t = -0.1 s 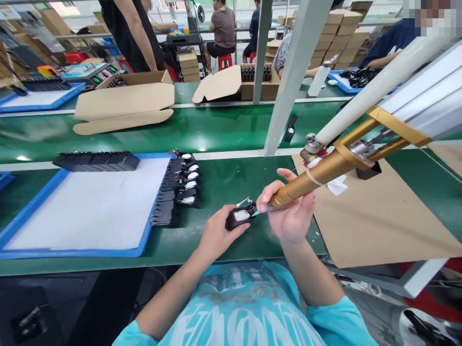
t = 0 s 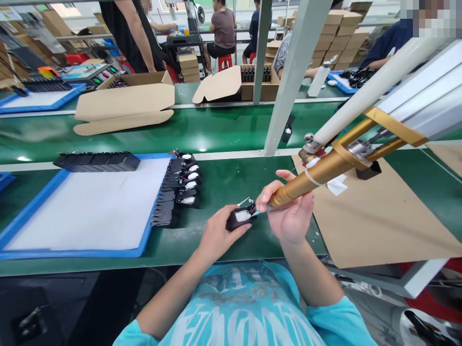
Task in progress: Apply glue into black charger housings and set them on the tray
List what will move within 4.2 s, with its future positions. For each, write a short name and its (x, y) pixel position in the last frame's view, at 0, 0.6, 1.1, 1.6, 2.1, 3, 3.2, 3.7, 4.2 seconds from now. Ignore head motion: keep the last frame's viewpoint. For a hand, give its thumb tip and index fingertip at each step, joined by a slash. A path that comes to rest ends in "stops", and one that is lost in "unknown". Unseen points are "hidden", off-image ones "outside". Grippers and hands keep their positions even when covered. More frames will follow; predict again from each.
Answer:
gold glue dispenser with blue nozzle: (325, 171) (323, 170) (313, 167) (311, 168) (314, 168) (328, 161) stops
black charger housing: (240, 217) (240, 215) (248, 217) (251, 216) (246, 213) (244, 219) (243, 217) (242, 220) (243, 223)
left hand: (247, 224)/(240, 211) (243, 223)/(242, 207) (251, 222)/(251, 204) (255, 221)/(253, 203) (251, 219)/(247, 204) (255, 213)/(259, 206) (246, 216)/(255, 211) (252, 219)/(255, 209) (252, 217)/(255, 212)
right hand: (313, 188)/(280, 176) (314, 188)/(278, 171) (304, 184)/(270, 166) (302, 186)/(272, 182) (305, 185)/(271, 169) (327, 175)/(302, 158) stops

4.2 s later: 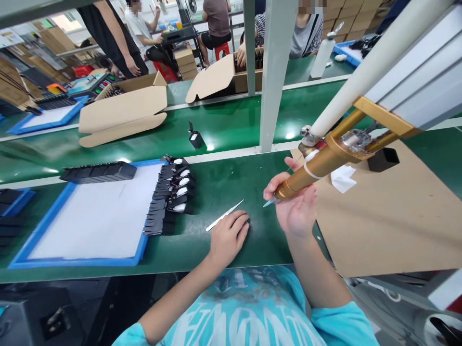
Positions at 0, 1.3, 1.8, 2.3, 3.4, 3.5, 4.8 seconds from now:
gold glue dispenser with blue nozzle: (317, 166) (309, 171) (311, 175) (312, 178) (319, 162) stops
black charger housing: (239, 227) (213, 219) (131, 169) (136, 170) stops
black charger housing: (196, 139) (196, 139) (196, 139) (109, 142) (239, 229) (237, 229) (234, 224)
left hand: (245, 223)/(249, 217) (194, 214)/(210, 203) (133, 171)/(128, 164) (148, 146)/(128, 131) (244, 244)/(251, 219) (244, 243)/(250, 219) (244, 229)/(245, 210)

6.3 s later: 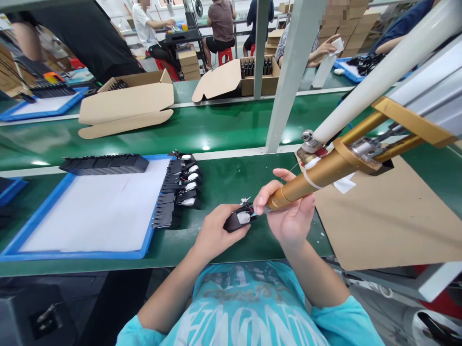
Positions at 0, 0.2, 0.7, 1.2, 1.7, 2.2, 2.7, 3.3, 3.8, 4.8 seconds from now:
gold glue dispenser with blue nozzle: (323, 173) (323, 173) (321, 173) (318, 173) (312, 172) (319, 173) (321, 172) (326, 162) (323, 161) (319, 164)
black charger housing: (238, 219) (238, 219) (239, 219) (237, 217) (249, 218) (253, 218) (249, 215) (252, 219) (251, 214) hidden
left hand: (245, 225)/(243, 209) (245, 225)/(243, 209) (245, 225)/(243, 209) (241, 223)/(241, 208) (255, 222)/(252, 210) (260, 223)/(254, 210) (254, 222)/(249, 210) (259, 214)/(260, 208) (249, 219)/(256, 209) (255, 218)/(261, 203)
right hand: (316, 192)/(277, 175) (315, 191)/(280, 179) (313, 190)/(279, 180) (311, 189)/(275, 171) (306, 188)/(272, 168) (310, 190)/(275, 170) (314, 189)/(279, 165) (319, 172)/(298, 154) stops

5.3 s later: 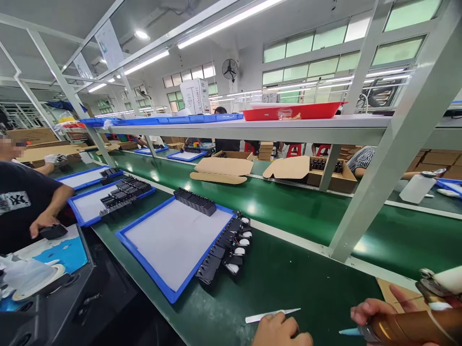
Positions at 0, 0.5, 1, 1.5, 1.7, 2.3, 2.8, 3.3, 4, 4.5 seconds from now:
gold glue dispenser with blue nozzle: (433, 329) (434, 328) (435, 328) (428, 327) (429, 324) (429, 327) (416, 326) (446, 319) (444, 324) (423, 313)
black charger housing: hidden hidden (241, 266) (223, 225) (217, 207) (215, 208) (218, 211) stops
black charger housing: (206, 274) (206, 274) (206, 274) (206, 274) (206, 274) (206, 274) (205, 276) outside (299, 315) (294, 313)

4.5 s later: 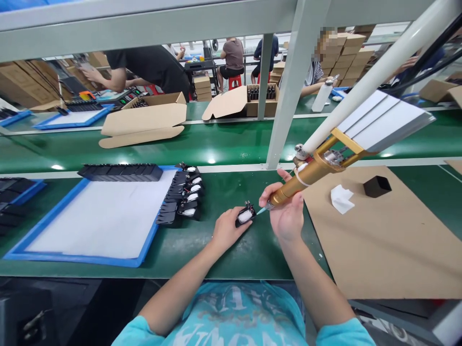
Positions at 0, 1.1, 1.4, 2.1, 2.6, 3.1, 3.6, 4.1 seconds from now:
gold glue dispenser with blue nozzle: (307, 176) (299, 178) (299, 178) (289, 177) (293, 178) (303, 177) (311, 175) (311, 175)
black charger housing: (245, 216) (241, 220) (239, 219) (246, 220) (248, 220) (245, 232) (247, 230) (245, 234)
left hand: (250, 222)/(246, 210) (246, 226)/(243, 214) (245, 225)/(242, 214) (252, 224)/(248, 210) (254, 225)/(249, 210) (246, 239)/(246, 224) (248, 230)/(258, 221) (249, 235)/(256, 220)
right hand: (300, 191)/(280, 174) (296, 192)/(273, 183) (296, 192)/(271, 177) (282, 194)/(261, 178) (286, 194)/(266, 177) (298, 191)/(278, 171) (309, 187)/(291, 170) (310, 186)/(290, 170)

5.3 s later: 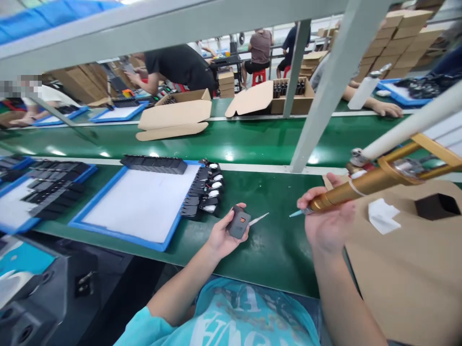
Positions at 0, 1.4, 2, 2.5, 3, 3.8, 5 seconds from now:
gold glue dispenser with blue nozzle: (359, 185) (347, 194) (349, 192) (352, 190) (350, 192) (348, 194) (327, 194)
black charger housing: (239, 222) (186, 168) stops
black charger housing: (189, 210) (186, 211) (229, 247) (251, 238) (253, 235) (260, 230) (263, 226)
left hand: (235, 210)/(245, 207) (197, 215)/(182, 195) (230, 263)/(234, 224) (262, 258)/(264, 218) (251, 232)/(253, 223) (263, 236)/(260, 220) (270, 232)/(264, 217)
right hand: (359, 200)/(328, 176) (363, 201)/(329, 177) (355, 196)/(328, 178) (355, 199)/(330, 178) (352, 201)/(324, 180) (337, 212)/(306, 187) (319, 210)/(290, 186)

